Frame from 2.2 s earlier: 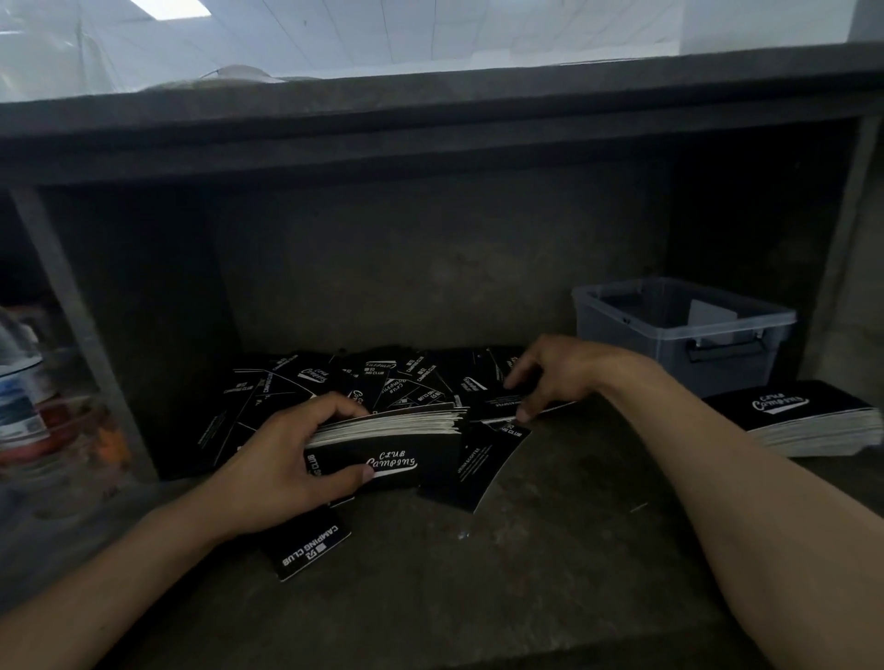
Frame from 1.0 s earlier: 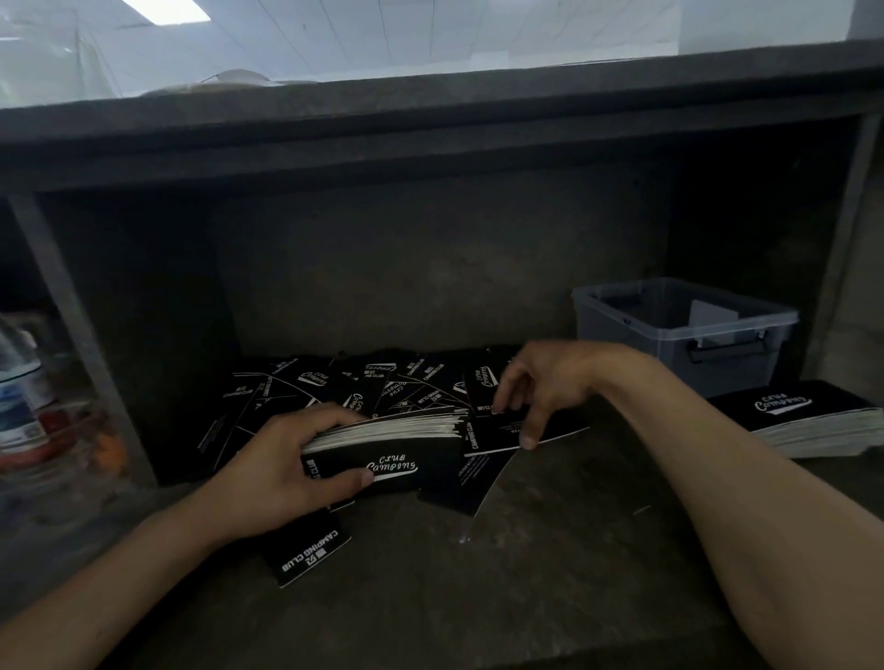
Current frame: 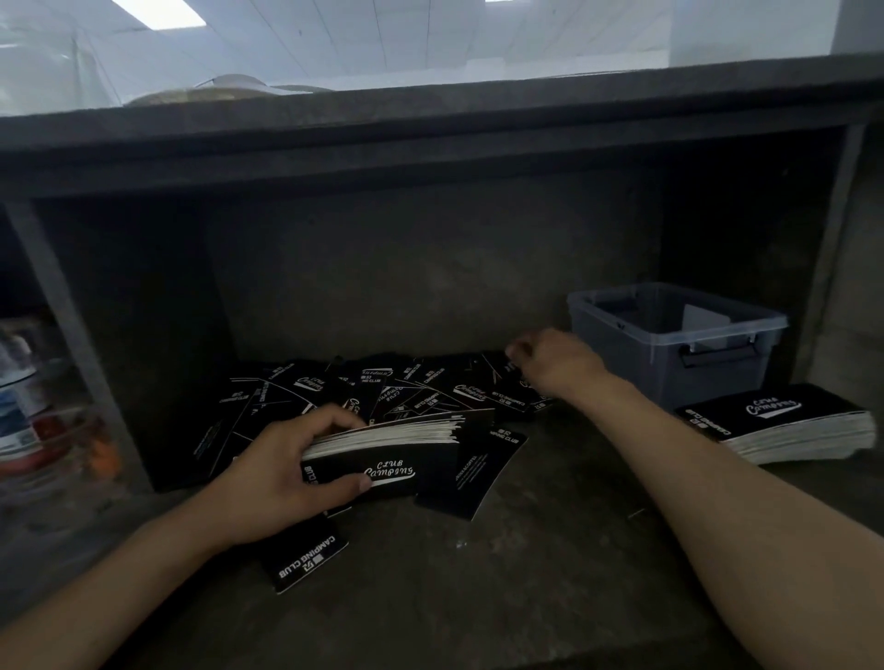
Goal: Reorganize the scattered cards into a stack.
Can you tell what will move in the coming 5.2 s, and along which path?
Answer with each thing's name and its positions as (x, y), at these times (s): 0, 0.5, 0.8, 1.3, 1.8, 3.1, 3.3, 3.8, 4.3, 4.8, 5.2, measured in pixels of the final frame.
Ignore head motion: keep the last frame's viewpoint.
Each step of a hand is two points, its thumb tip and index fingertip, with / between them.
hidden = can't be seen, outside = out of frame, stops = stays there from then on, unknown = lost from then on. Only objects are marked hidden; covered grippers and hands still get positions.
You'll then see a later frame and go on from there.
black printed card: hidden hidden hidden (461, 383) (442, 384) hidden hidden hidden hidden hidden hidden
black printed card: hidden hidden hidden hidden hidden (502, 386) (507, 406) (446, 412) hidden hidden hidden
black printed card: hidden hidden hidden hidden hidden hidden hidden hidden (491, 386) (509, 373) (439, 397)
left hand: (372, 483)/(372, 436) (372, 480)/(379, 422) (371, 480)/(380, 416) (368, 481)/(376, 435) (372, 485)/(370, 400) (369, 480)/(377, 419) (374, 480)/(378, 417) (370, 486)/(370, 397) (372, 482)/(375, 424) (372, 485)/(371, 423) (367, 484)/(374, 398)
right hand: (509, 347)/(508, 353) (534, 406)/(516, 378) (533, 411)/(541, 381) (456, 390)/(466, 376) (465, 372)/(453, 353) (517, 399)/(491, 372) (508, 397)/(485, 363) (460, 400)/(437, 399) (496, 424)/(478, 393) (524, 359)/(511, 362) (464, 353)/(455, 363)

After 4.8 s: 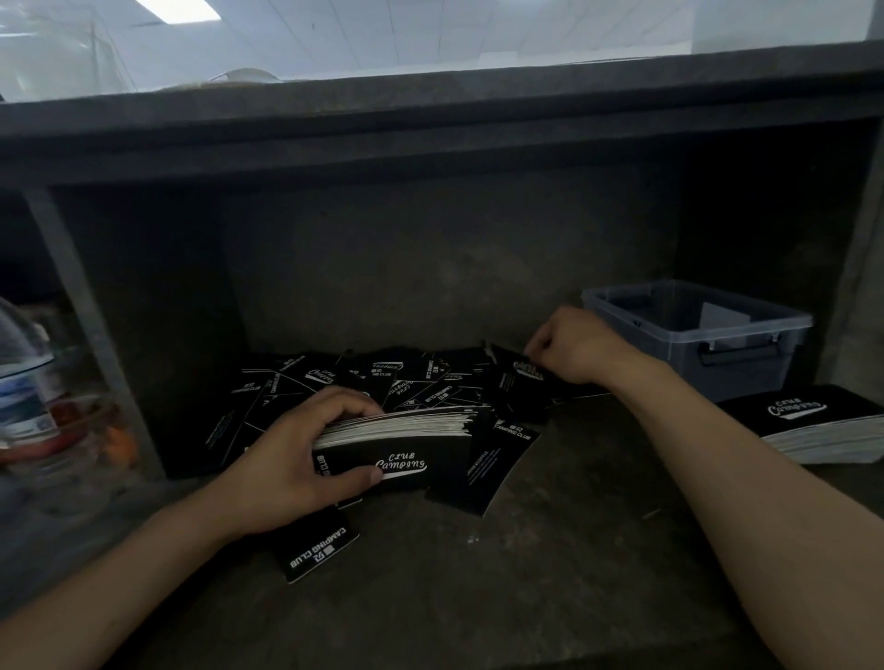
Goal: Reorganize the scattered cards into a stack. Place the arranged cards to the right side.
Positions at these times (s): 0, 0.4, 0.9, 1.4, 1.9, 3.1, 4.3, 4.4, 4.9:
thick stack of black cards: (392, 449) (392, 448) (394, 449) (393, 451) (394, 449) (397, 441) (422, 442) (419, 442) (450, 436)
black printed card: (522, 369) (451, 392) hidden hidden hidden hidden hidden hidden hidden
black printed card: hidden hidden hidden (522, 390) (479, 371) hidden hidden hidden hidden
left hand: (383, 477)/(383, 416) (379, 476)/(386, 390) (381, 476)/(383, 411) (382, 474)/(388, 410) (382, 478)/(382, 409) (386, 470)/(392, 387) (413, 510)/(404, 409) (407, 507)/(398, 412) (441, 479)/(424, 418)
right hand: (537, 355)/(524, 358) (477, 348)/(467, 358) (551, 317)/(532, 315) (509, 392)/(525, 376) (483, 350)/(474, 343) (438, 387)/(421, 394) (481, 467)/(488, 399) (477, 470)/(484, 398) (552, 474)/(538, 413)

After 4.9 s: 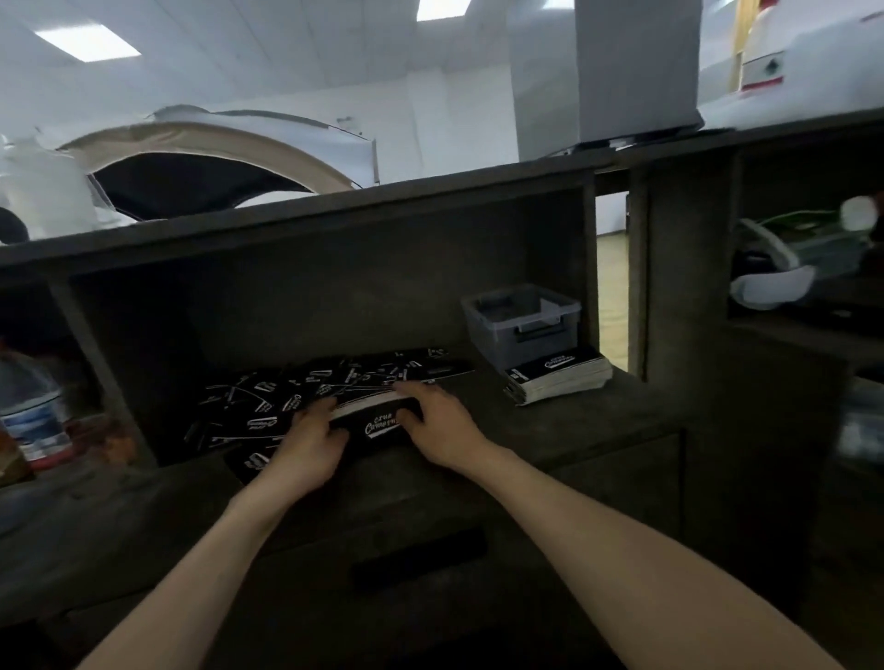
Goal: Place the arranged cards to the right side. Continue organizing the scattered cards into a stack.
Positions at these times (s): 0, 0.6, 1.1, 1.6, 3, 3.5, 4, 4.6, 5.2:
thick stack of black cards: (373, 417) (579, 391) (615, 403) stops
thin stack of black cards: hidden hidden hidden hidden (366, 396) (293, 372) (283, 376) (308, 386) (308, 383)
black printed card: hidden hidden hidden hidden hidden hidden (358, 386) (339, 388) hidden
left hand: (339, 428)/(330, 396) (556, 389)/(534, 383) (361, 408)/(348, 404) (320, 399)/(293, 388) (300, 405)/(298, 399) (263, 381)/(263, 370) (255, 390)/(269, 362) (301, 384)/(304, 373) (272, 394)/(292, 370)
right hand: (399, 414)/(396, 382) (600, 368)/(632, 362) (438, 379)/(435, 361) (337, 393)/(341, 381) (359, 397)/(357, 384) (340, 385)/(342, 369) (369, 395)/(362, 384) (348, 385)/(346, 366) (362, 408)/(350, 395)

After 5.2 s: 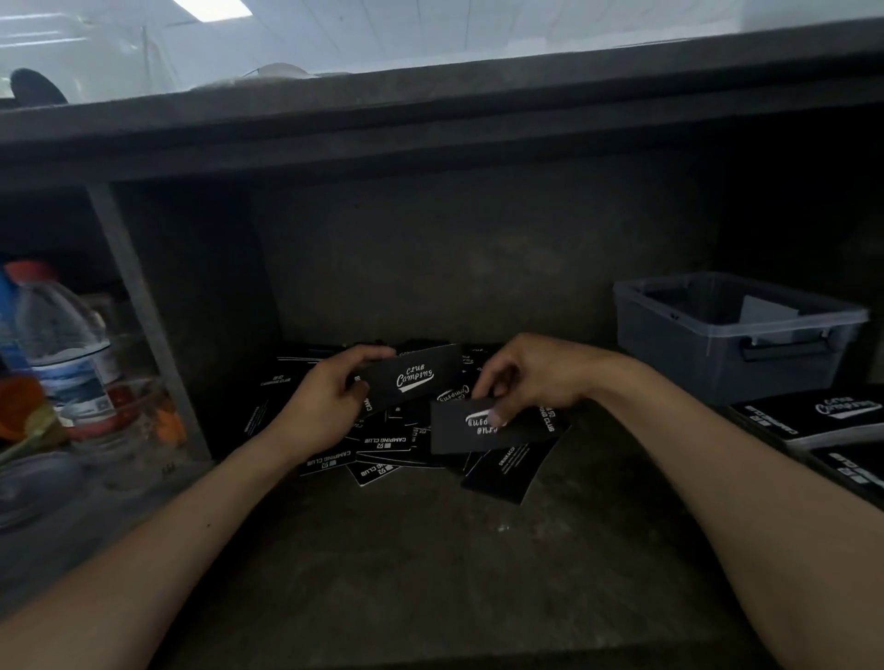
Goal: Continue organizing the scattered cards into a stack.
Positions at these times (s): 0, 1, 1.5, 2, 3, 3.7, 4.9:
thin stack of black cards: (410, 374) (424, 386) (412, 403) (426, 408) (422, 418) (418, 392) (429, 410)
black printed card: hidden hidden (510, 397) (497, 361) hidden hidden hidden
left hand: (362, 384)/(391, 354) (385, 395)/(401, 361) (376, 399)/(395, 394) (388, 414)/(407, 376) (389, 421)/(405, 411) (392, 404)/(407, 370) (393, 410)/(416, 392)
right hand: (489, 427)/(472, 403) (465, 411)/(527, 386) (500, 423)/(540, 384) (510, 367)/(510, 341) (498, 419)/(495, 389) (508, 357)/(492, 364) (531, 339)/(530, 343)

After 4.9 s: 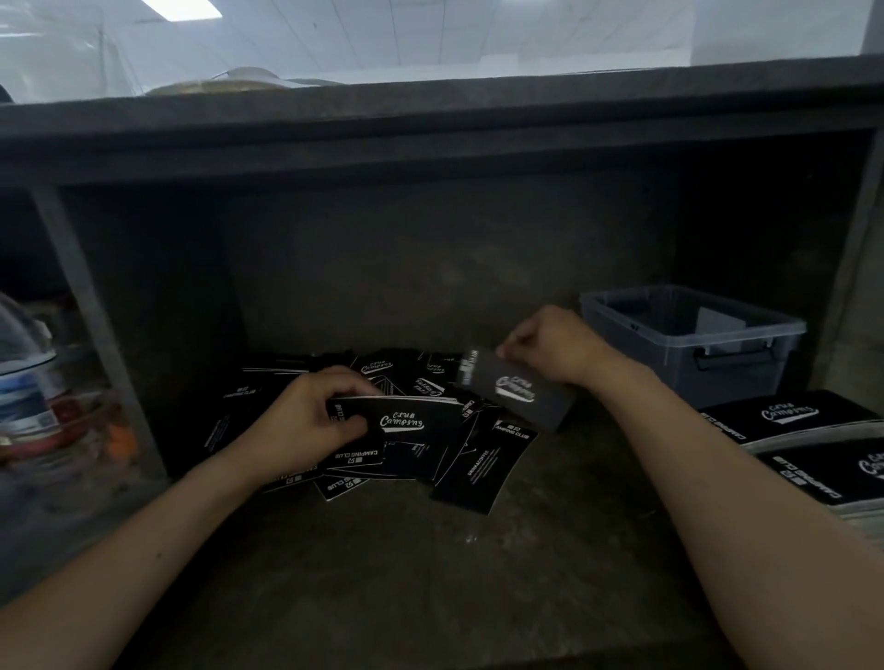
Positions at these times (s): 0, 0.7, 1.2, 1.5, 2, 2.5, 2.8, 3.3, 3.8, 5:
thin stack of black cards: (398, 421) (406, 432) (402, 414) (393, 397) (396, 435) (395, 442) (396, 441) (396, 443) (398, 441) (396, 404)
black printed card: hidden (519, 379) (468, 342) (428, 355) hidden hidden hidden hidden hidden hidden
black printed card: hidden hidden hidden hidden hidden (477, 419) (482, 431) (507, 428) (454, 411) hidden
left hand: (361, 423)/(384, 403) (386, 433)/(403, 408) (381, 415)/(392, 406) (368, 402)/(381, 361) (374, 437)/(385, 410) (372, 440)/(379, 421) (376, 438)/(383, 419) (376, 441)/(380, 422) (381, 444)/(386, 401) (381, 417)/(376, 361)
right hand: (499, 349)/(498, 353) (501, 395)/(539, 385) (473, 373)/(476, 331) (468, 355)/(440, 366) (455, 417)/(470, 409) (467, 436)/(447, 383) (471, 435)/(458, 398) (502, 433)/(495, 405) (451, 401)/(440, 385) (451, 338)/(449, 342)

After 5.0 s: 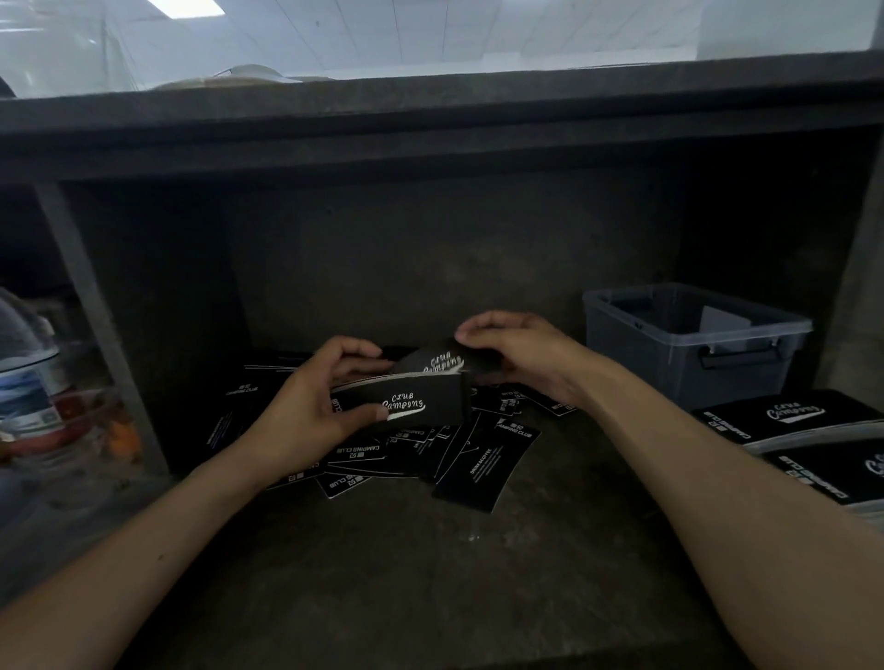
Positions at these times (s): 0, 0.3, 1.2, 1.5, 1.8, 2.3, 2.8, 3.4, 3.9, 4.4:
thin stack of black cards: (399, 402) (412, 427) (411, 429) (412, 426) (410, 435) (409, 434) (413, 436) (413, 429) (413, 430) (418, 441)
black printed card: hidden (548, 390) (507, 362) (465, 390) hidden hidden hidden hidden hidden hidden
black printed card: hidden hidden hidden hidden hidden hidden hidden (486, 377) (514, 354) (477, 423)
left hand: (384, 414)/(379, 359) (396, 433)/(415, 394) (396, 434)/(400, 418) (395, 439)/(398, 352) (392, 438)/(395, 431) (384, 436)/(399, 433) (391, 437)/(409, 387) (394, 431)/(404, 416) (392, 440)/(404, 425) (401, 450)/(416, 366)
right hand: (455, 336)/(452, 340) (520, 353)/(537, 349) (506, 339)/(522, 345) (455, 377)/(465, 379) (501, 347)/(478, 329) (453, 391)/(444, 368) (507, 401)/(518, 380) (488, 390)/(500, 374) (530, 345)/(529, 346) (463, 409)/(454, 423)

